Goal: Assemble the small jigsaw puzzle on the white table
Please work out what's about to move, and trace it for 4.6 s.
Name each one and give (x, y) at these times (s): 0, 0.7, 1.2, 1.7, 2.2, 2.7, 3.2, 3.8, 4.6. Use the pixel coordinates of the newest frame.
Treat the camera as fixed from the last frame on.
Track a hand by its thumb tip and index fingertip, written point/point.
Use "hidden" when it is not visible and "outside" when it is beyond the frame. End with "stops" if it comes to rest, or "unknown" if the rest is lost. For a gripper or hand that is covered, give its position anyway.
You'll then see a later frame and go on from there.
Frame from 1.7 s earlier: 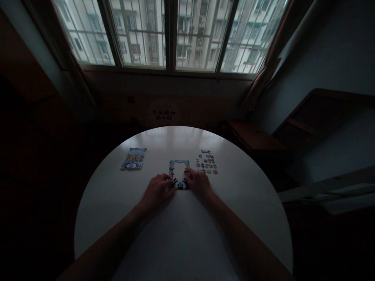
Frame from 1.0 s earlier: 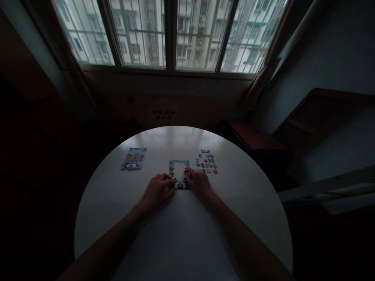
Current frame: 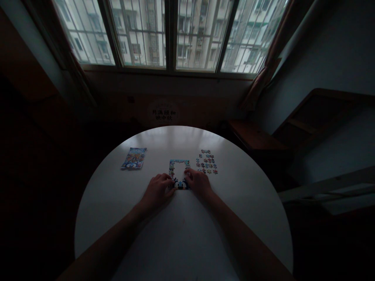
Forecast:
small jigsaw piece: (200, 156) (200, 156) (200, 156) (201, 155) (200, 155) (193, 158) (187, 174) (183, 181) (181, 181)
right hand: (186, 175)/(185, 173) (181, 171)/(180, 167) (199, 157)/(198, 156) (200, 156)/(201, 154) (200, 157)/(201, 155) (192, 158)/(194, 156) (189, 176)/(190, 175) (184, 183)/(184, 181) (183, 184)/(184, 182)

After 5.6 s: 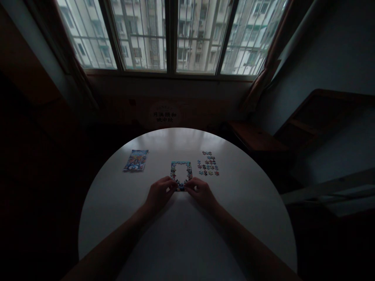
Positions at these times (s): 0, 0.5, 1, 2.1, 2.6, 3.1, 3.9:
left hand: (176, 187)/(177, 188) (177, 188)/(178, 187) (178, 192)/(180, 180) (177, 193)/(181, 183) (178, 193)/(181, 188) stops
right hand: (186, 188)/(185, 188) (188, 185)/(188, 186) (191, 181)/(190, 182) (191, 182)/(190, 182) (191, 183)/(189, 183) (190, 183)/(189, 184) (187, 188)/(186, 189)

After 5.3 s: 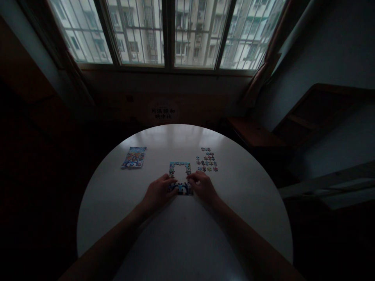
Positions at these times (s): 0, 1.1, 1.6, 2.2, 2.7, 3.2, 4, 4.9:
left hand: (177, 189)/(178, 183) (176, 189)/(177, 184) (176, 189)/(171, 177) (175, 189)/(171, 181) (175, 189)/(171, 182) (175, 189)/(171, 173) (176, 190)/(179, 182) (175, 191)/(178, 182)

